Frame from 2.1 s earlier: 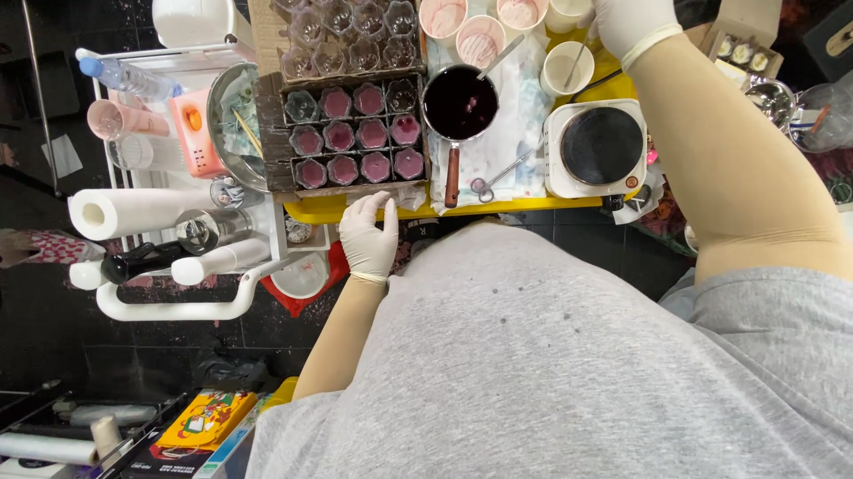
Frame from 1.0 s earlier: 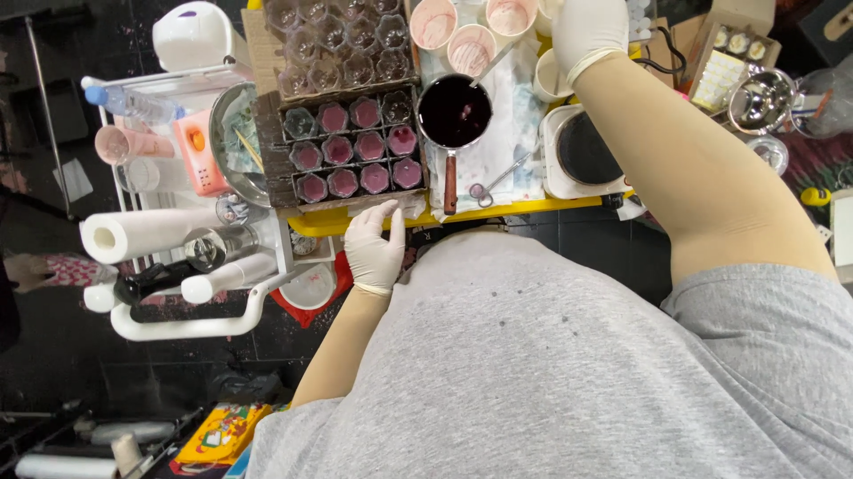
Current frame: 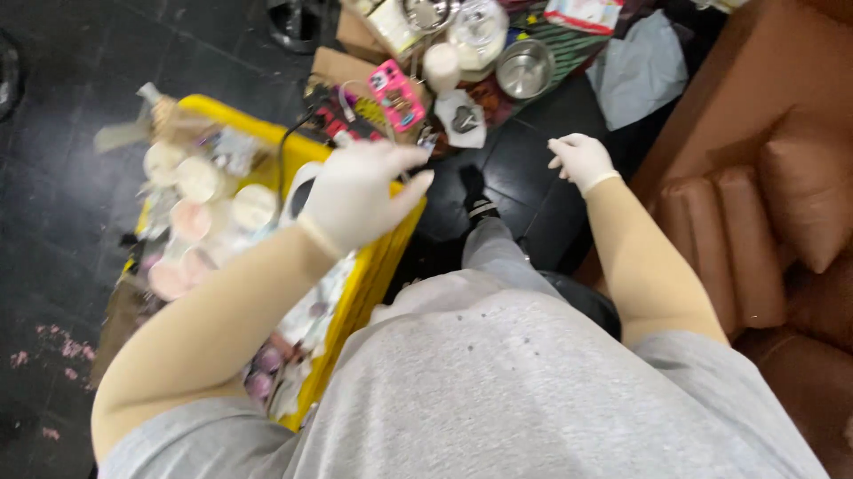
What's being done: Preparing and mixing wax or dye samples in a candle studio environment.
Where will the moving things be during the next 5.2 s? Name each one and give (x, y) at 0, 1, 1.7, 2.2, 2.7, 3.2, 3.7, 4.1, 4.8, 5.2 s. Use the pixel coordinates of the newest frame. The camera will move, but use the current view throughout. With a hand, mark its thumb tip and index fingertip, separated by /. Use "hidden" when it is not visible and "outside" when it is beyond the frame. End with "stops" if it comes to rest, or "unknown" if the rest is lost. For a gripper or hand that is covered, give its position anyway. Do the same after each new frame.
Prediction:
large steel pot: (525, 69) (541, 69) (541, 117) (581, 124) (558, 87) (515, 59) (509, 59) (511, 71) (502, 82) (502, 82)
left hand: (429, 180)/(422, 163) (458, 144)/(457, 147) (474, 134)/(472, 136) (519, 126)/(513, 138) (475, 110)/(488, 100) (453, 80)/(460, 68) (455, 78)/(463, 69) (464, 96)/(468, 81) (407, 129)/(414, 117) (344, 197)/(346, 196)
right hand: (550, 144)/(549, 152) (541, 121)/(536, 114) (557, 148)/(552, 156) (600, 172)/(588, 174) (589, 115)/(581, 131) (556, 70)/(555, 83) (552, 60)/(546, 67) (551, 63)/(548, 73) (597, 27)/(592, 18) (516, 75)/(507, 75)

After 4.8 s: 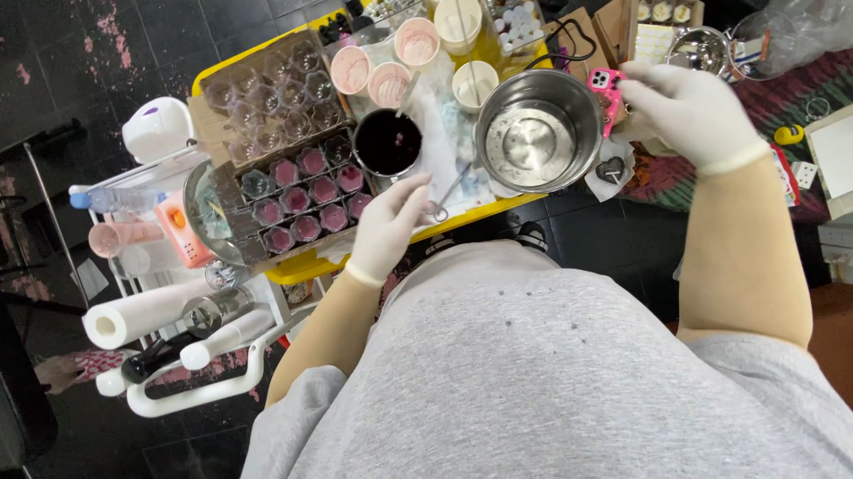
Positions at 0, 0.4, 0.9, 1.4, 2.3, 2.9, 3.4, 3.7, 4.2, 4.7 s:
small saucepan with wooden handle: (388, 144) (388, 144) (388, 144) (388, 144) (356, 154) (348, 162) (358, 175) (368, 173) (417, 180) (524, 147)
thin metal stirring spatula: (405, 96) (405, 96) (405, 96) (405, 96) (394, 106) (400, 114) (384, 129) (386, 137) (447, 156) (560, 136)
left hand: (424, 193)/(430, 176) (359, 257)/(362, 253) (387, 245)/(396, 232) (404, 205)/(404, 200) (386, 210)/(393, 219) (378, 221)/(386, 231) (376, 234)/(383, 246) (375, 236)/(383, 243) (398, 243)/(407, 246) (463, 213)/(466, 221)
right hand: (625, 89)/(617, 74) (543, 158)/(533, 155) (398, 214)/(419, 213) (418, 201)/(440, 198) (400, 100)/(401, 81) (407, 105)/(422, 93) (388, 108)/(398, 102) (400, 121)/(411, 117) (487, 154)/(489, 148) (634, 137)/(644, 138)

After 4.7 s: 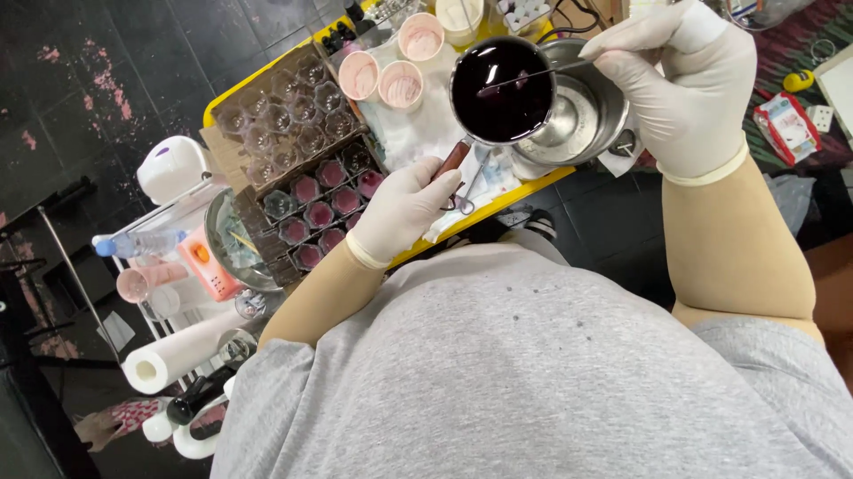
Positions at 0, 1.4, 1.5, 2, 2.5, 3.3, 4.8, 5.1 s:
small saucepan with wooden handle: (503, 90) (623, 65) (622, 66) (636, 68) (640, 67) (646, 69) (663, 65) (661, 63)
thin metal stirring spatula: (536, 75) (664, 42) (663, 45) (677, 48) (672, 57) (677, 62) (663, 82) (664, 82)
left hand: (457, 175)/(462, 187) (525, 156)/(516, 169) (524, 155)/(515, 168) (528, 155)/(521, 165) (529, 154)/(525, 161) (530, 152)/(525, 161) (531, 144)/(524, 155) (529, 146)/(520, 156)
right hand: (604, 58)/(613, 57) (727, 19)/(737, 13) (727, 21)/(734, 26) (743, 25)/(748, 32) (737, 41)/(743, 39) (731, 40)/(742, 34) (718, 67)/(728, 65) (719, 64)/(727, 66)

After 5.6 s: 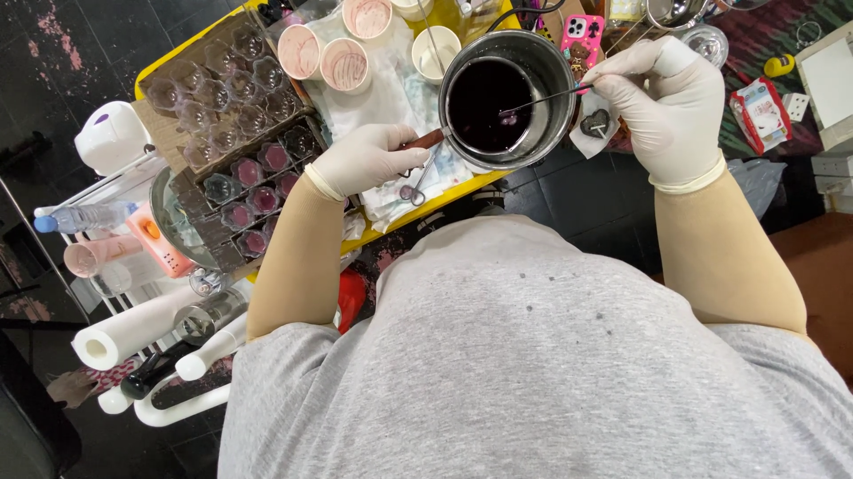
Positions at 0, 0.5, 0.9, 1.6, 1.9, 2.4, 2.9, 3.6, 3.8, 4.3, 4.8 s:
small saucepan with wooden handle: (490, 105) (489, 104) (487, 106) (491, 108) (488, 108) (341, 90) stops
thin metal stirring spatula: (546, 98) (548, 101) (549, 103) (555, 103) (552, 105) (503, 100) (450, 92) (403, 56) stops
left hand: (427, 157)/(421, 162) (425, 153)/(423, 158) (421, 154)/(423, 158) (414, 149)/(414, 161) (405, 142)/(412, 148) (334, 138)/(373, 143) (267, 149)/(282, 137) (242, 175)/(265, 155) (235, 164)/(256, 146) (212, 136)/(226, 123) (225, 146)/(239, 134)
right hand: (602, 83)/(607, 82) (601, 82)/(608, 87) (603, 83)/(610, 82) (605, 82)/(612, 82) (602, 77)/(611, 80) (573, 84)/(583, 78) (510, 66)/(516, 70) (514, 73)/(525, 49) (538, 110)/(542, 111) (480, 153)/(495, 147) (476, 146)/(497, 138)

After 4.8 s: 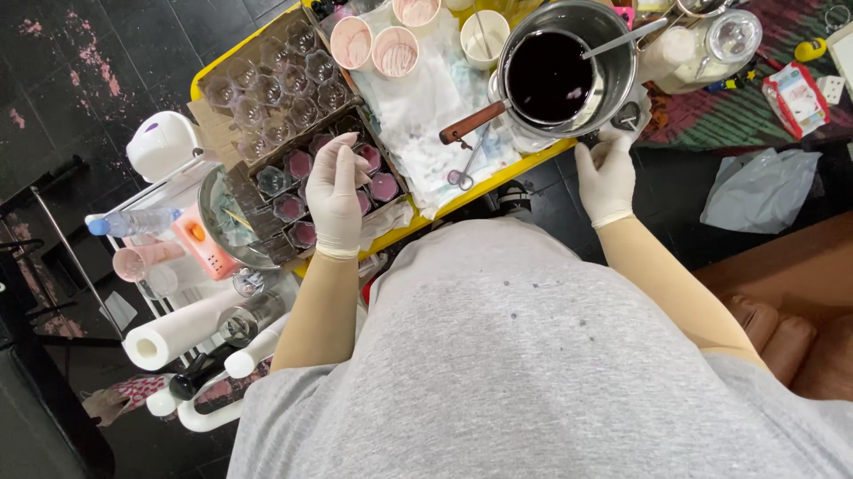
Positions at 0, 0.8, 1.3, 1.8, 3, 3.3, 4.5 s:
left hand: (345, 151)/(356, 140) (349, 164)/(355, 151) (330, 164)/(336, 151) (349, 194)/(349, 179) (368, 201)/(367, 188) (368, 198)/(365, 184) (412, 242)/(411, 236)
right hand: (576, 150)/(598, 141) (586, 134)/(603, 135) (616, 137)/(614, 136) (502, 203)/(498, 193) (456, 209)/(455, 203) (469, 212)/(464, 203) (500, 190)/(506, 189)

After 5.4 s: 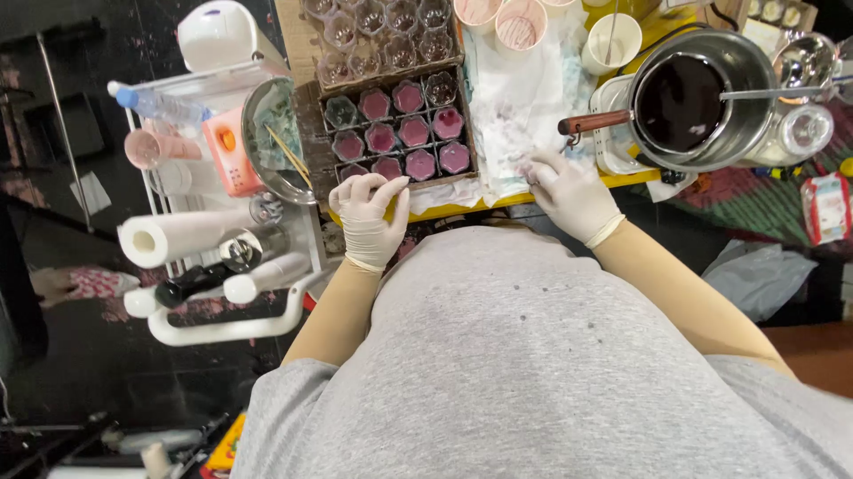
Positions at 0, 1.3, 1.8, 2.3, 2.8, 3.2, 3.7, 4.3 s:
small metal scissors: (552, 160) (512, 137) (510, 140) (512, 137) (515, 124) (515, 124) hidden hidden
left hand: (406, 192)/(407, 182) (412, 63)/(396, 77) (403, 67)/(392, 75) (398, 67)/(391, 77) (398, 68)/(392, 77) (410, 64)/(392, 79) (409, 71)/(391, 78) (404, 69)/(389, 68)
right hand: (534, 190)/(530, 177) (512, 179)/(498, 175) (516, 184)/(503, 178) (498, 178)/(494, 167) (454, 133)/(419, 92) (453, 133)/(426, 98) stops

